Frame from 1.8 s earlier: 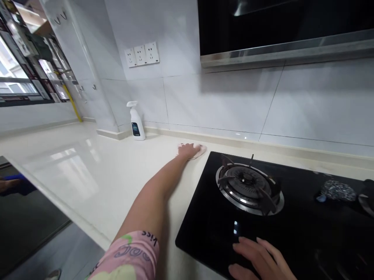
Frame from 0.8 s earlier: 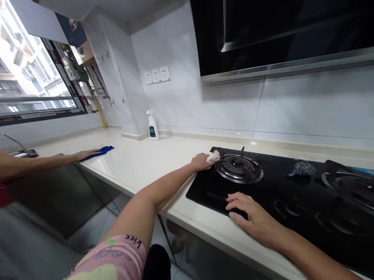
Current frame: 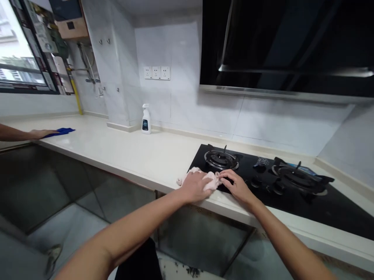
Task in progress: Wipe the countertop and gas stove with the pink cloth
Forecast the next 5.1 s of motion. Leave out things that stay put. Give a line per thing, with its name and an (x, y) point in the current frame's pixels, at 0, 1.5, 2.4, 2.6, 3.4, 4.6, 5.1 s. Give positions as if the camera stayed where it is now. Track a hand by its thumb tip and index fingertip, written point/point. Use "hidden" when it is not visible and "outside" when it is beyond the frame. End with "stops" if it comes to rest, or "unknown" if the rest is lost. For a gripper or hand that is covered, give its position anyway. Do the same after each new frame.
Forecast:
pink cloth: (205, 179) (259, 196) (254, 194) (315, 212) (219, 182) hidden (181, 190)
left hand: (210, 190)/(211, 180) (170, 169)/(168, 167) (166, 165)/(165, 163) (167, 164)/(165, 163) (168, 166)/(166, 164) (168, 168)/(167, 166) (168, 168)/(168, 168)
right hand: (221, 178)/(218, 179) (258, 198)/(264, 194) (257, 205)/(260, 198) (314, 215)/(320, 213) (214, 191)/(221, 188) unknown

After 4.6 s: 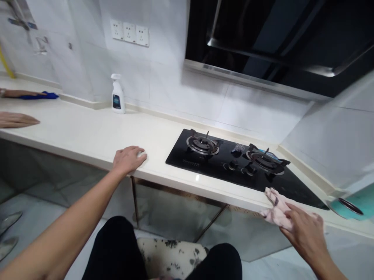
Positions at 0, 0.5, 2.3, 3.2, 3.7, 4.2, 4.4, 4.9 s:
pink cloth: hidden (160, 177) hidden (186, 170) (184, 163) (163, 162) (118, 152) (114, 159)
left hand: (145, 154)/(144, 152) (145, 155)/(145, 154) (146, 153)/(144, 152) (144, 155)/(145, 155) (209, 177)/(207, 166) (171, 168)/(171, 156) (127, 154)/(121, 143) (121, 163)/(113, 154)

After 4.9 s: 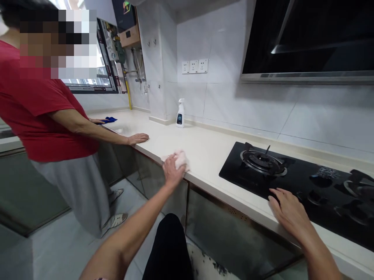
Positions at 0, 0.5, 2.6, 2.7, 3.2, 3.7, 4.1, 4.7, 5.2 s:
pink cloth: (178, 161) (264, 215) (208, 221) (216, 225) (238, 234) (246, 230) (206, 169) (220, 185) (221, 181)
left hand: (182, 165)/(177, 157) (253, 238)/(261, 227) unknown
right hand: (270, 197)/(269, 191) (273, 198)/(271, 192) (229, 212)/(223, 208) (235, 206)/(228, 204) (238, 203)/(237, 206) (272, 206)/(270, 209) (245, 167)/(245, 169) (258, 199)/(255, 193) (259, 199)/(256, 194)

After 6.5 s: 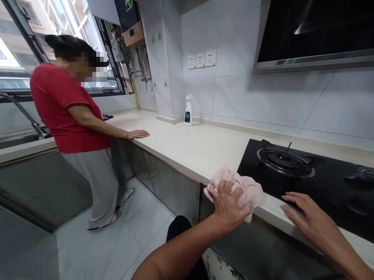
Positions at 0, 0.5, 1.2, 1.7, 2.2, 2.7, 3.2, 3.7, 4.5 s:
pink cloth: (238, 189) (186, 167) (193, 169) (272, 206) (267, 202) (241, 189) outside outside outside
left hand: (246, 201)/(239, 189) (183, 178)/(183, 165) (193, 179)/(196, 168) (286, 224)/(286, 216) (271, 223)/(281, 219) (226, 161)/(224, 160) (227, 162)/(224, 162) (228, 162)/(222, 163) (224, 161)/(221, 163)
right hand: (284, 207)/(281, 199) (285, 208)/(280, 199) (283, 203)/(279, 197) (296, 201)/(284, 196) (265, 209)/(260, 194) (216, 188)/(223, 175) outside outside outside

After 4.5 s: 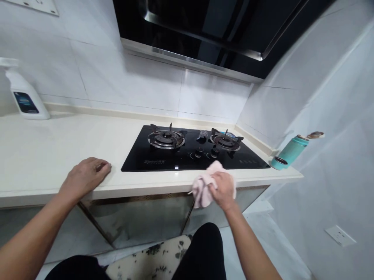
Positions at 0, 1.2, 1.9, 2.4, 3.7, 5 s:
pink cloth: (209, 185) (186, 172) (173, 170) (138, 158) (224, 172) (187, 149)
right hand: (207, 181)/(209, 178) (173, 168)/(176, 161) (153, 168)/(162, 158) (121, 151)/(129, 145) (224, 162)/(223, 160) (184, 149)/(186, 146)

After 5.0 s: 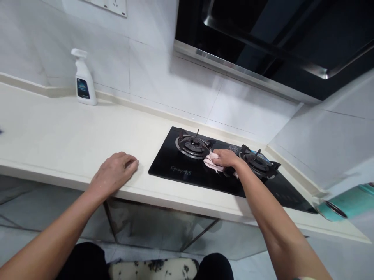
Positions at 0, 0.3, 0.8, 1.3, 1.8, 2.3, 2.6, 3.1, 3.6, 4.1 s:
pink cloth: (214, 161) (216, 166) (172, 178) (227, 188) (264, 194) (144, 182) (212, 192) (301, 218) (296, 225) hidden
right hand: (210, 160)/(212, 157) (211, 172)/(207, 168) (155, 191)/(152, 178) (225, 192)/(224, 187) (262, 197)/(263, 191) (127, 202)/(134, 179) (205, 200)/(211, 188) (298, 221)/(306, 214) (302, 234)/(303, 214) unknown

